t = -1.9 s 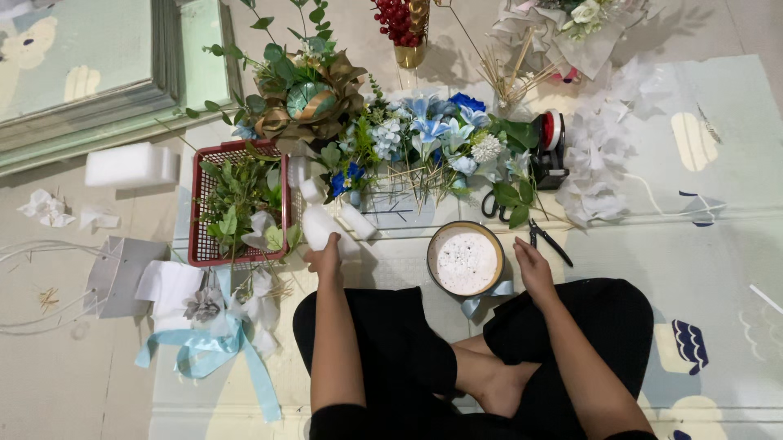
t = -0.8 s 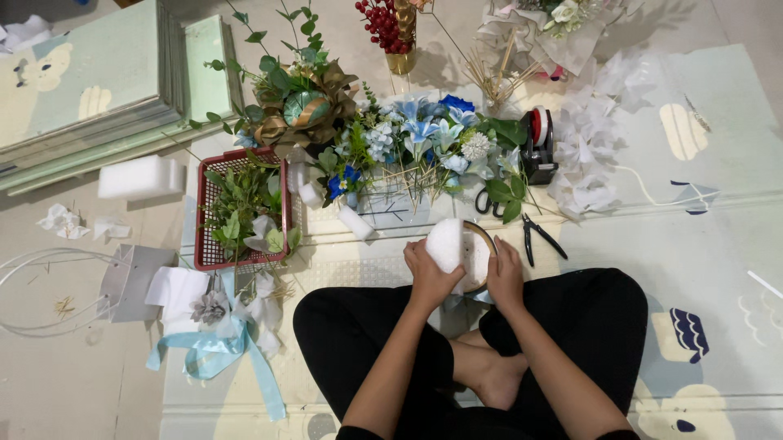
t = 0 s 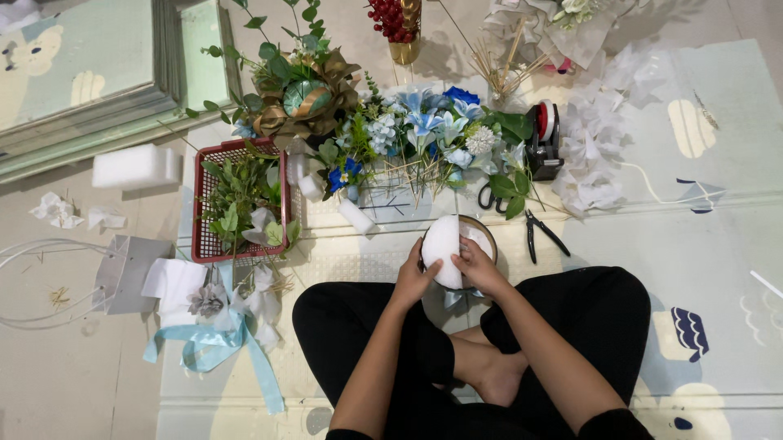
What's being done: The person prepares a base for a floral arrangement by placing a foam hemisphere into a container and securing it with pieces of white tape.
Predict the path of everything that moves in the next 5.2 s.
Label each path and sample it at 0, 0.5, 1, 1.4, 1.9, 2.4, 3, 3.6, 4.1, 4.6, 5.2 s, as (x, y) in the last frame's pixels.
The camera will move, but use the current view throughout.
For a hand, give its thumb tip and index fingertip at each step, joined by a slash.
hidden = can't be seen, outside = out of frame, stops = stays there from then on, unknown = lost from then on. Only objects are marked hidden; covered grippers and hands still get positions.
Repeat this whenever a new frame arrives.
oblong white foam piece: (356, 216) (356, 216) (356, 216) (356, 216) (356, 216) (352, 212) (376, 232) (449, 247) (472, 252) stops
left hand: (441, 259)/(420, 239) (432, 251)/(422, 239) (429, 254)/(422, 243) (425, 253)/(421, 245) (429, 262)/(423, 254) (374, 214)/(339, 221) (381, 239)/(370, 229) (447, 268)/(436, 247) (446, 268)/(437, 243) (451, 265)/(443, 239) (451, 263)/(443, 241)
right hand: (452, 256)/(456, 237) (446, 258)/(452, 243) (447, 258)/(452, 251) (448, 257)/(457, 263) (446, 268)/(457, 254) (478, 262)/(500, 236) (478, 259)/(497, 238) (454, 256)/(469, 218) (468, 251)/(477, 226) (470, 261)/(468, 243) (474, 294)/(468, 249)

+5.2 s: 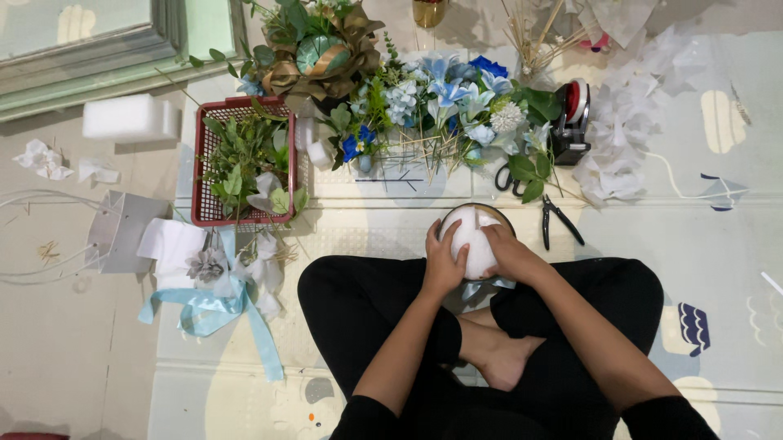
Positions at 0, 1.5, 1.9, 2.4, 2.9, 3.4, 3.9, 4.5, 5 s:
small white foam chunk: (321, 154) (324, 162) (380, 188) (490, 226) (488, 218) (486, 216) (485, 217) (489, 229) (479, 220)
left hand: (467, 244)/(460, 220) (327, 176)/(323, 157) (384, 202)/(371, 181) (475, 245)/(445, 207) (480, 254)/(439, 212) (479, 254)/(440, 212) (478, 256)/(440, 214) (490, 245)/(483, 208) (488, 245)/(463, 215)
right hand: (484, 277)/(482, 230) (485, 275)/(480, 224) (479, 271)/(479, 221) (490, 232)/(504, 218) (482, 222)/(497, 225) (484, 220)/(495, 218) (483, 221)/(496, 220) (492, 227)/(495, 213) (494, 226)/(498, 221)

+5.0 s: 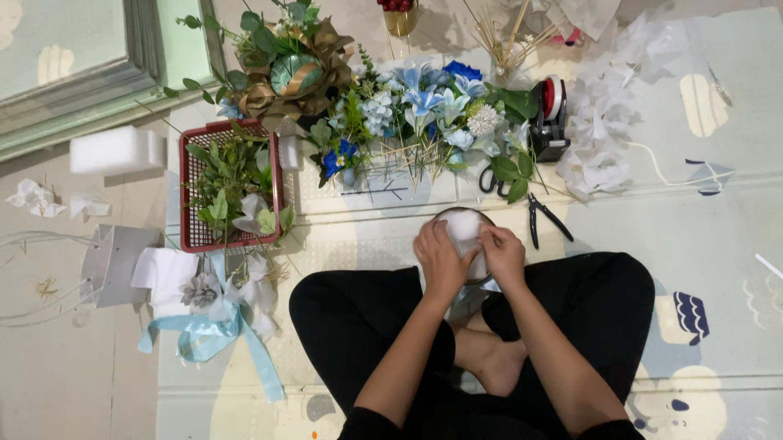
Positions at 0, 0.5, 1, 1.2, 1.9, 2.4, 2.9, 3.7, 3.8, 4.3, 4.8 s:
left hand: (475, 250)/(446, 222) (470, 260)/(452, 225) (469, 261)/(447, 224) (461, 260)/(447, 223) (464, 259)/(447, 224) (463, 258)/(446, 223) (464, 256)/(443, 226) (457, 261)/(440, 233) (458, 262)/(440, 233) (455, 264)/(440, 232) (353, 215)/(350, 208)
right hand: (481, 230)/(485, 224) (463, 232)/(485, 208) (466, 231)/(481, 220) (466, 232)/(476, 218) (470, 252)/(462, 228) (473, 256)/(465, 227) (469, 257)/(465, 224) (478, 248)/(471, 220) (479, 247)/(473, 217) (472, 263)/(466, 236) (543, 257)/(539, 251)

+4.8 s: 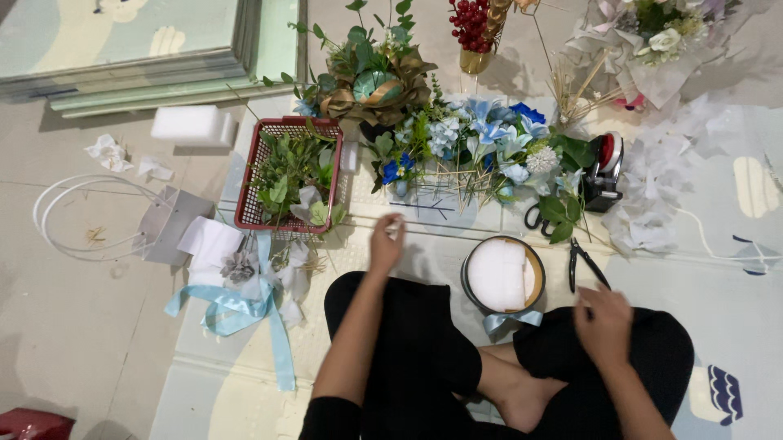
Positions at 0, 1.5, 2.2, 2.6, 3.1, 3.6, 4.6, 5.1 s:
small white foam block: (350, 155) (364, 170) (461, 263) (542, 284) (532, 275) (523, 275) stops
left hand: (402, 224)/(400, 217) (370, 180)/(351, 168) (470, 280)/(453, 263) (532, 324)/(518, 276) (522, 295)/(522, 262) (519, 294)/(521, 260) (522, 291)/(515, 259) (488, 282)/(489, 251)
right hand: (581, 300)/(579, 293) (575, 285)/(573, 281) (543, 301)/(544, 291) (534, 296)/(551, 285) (527, 280)/(541, 260) (527, 281)/(538, 259) (521, 280)/(532, 266) (521, 284)/(519, 260)

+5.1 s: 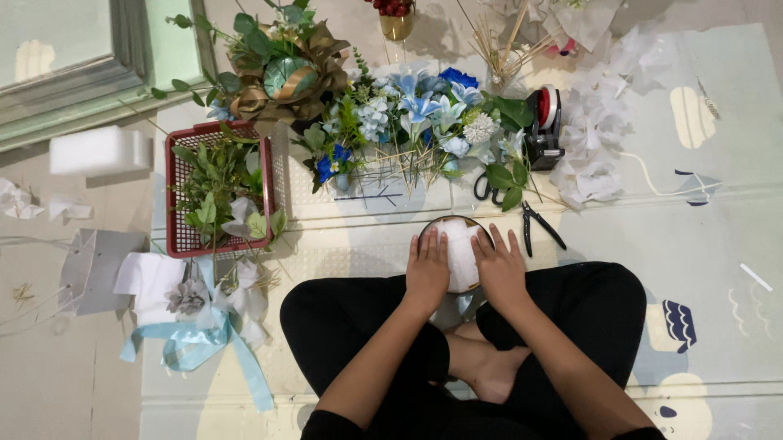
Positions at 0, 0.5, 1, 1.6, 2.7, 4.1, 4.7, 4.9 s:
left hand: (446, 267)/(442, 236) (446, 267)/(440, 233) (440, 266)/(443, 239) (438, 264)/(441, 236) (418, 248)/(417, 237) (426, 243)/(427, 233) stops
right hand: (478, 263)/(473, 239) (477, 258)/(468, 235) (480, 270)/(476, 250) (481, 270)/(476, 250) (427, 265)/(429, 235) (492, 253)/(485, 248) (589, 204)/(587, 207) (586, 201)/(587, 207)

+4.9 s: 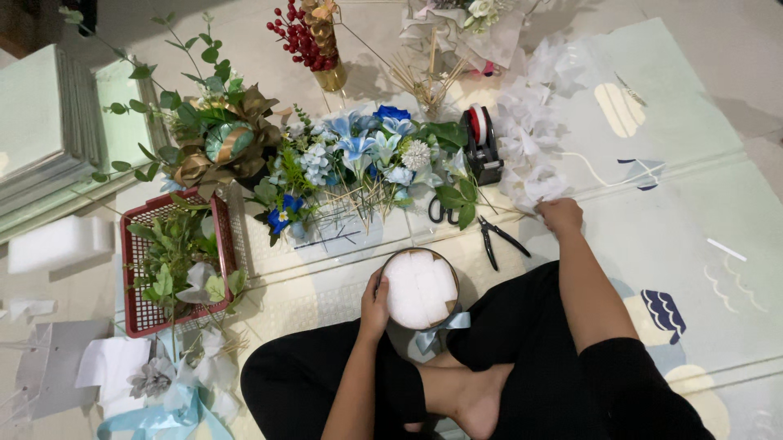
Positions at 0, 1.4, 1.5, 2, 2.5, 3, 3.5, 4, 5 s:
white tissue flower pick: (544, 191) (536, 206) (522, 210) (389, 264) (358, 263) stops
left hand: (383, 273)/(386, 265) (382, 279)/(382, 271) (383, 279)/(381, 273) (366, 275)/(355, 258) (369, 273)/(354, 251) (374, 272)/(366, 263) stops
right hand: (539, 207)/(542, 213) (531, 224)/(533, 221) (513, 239)/(514, 227) (412, 274)/(405, 267) (381, 281)/(374, 277) (377, 280)/(372, 277) (379, 279)/(376, 278) stops

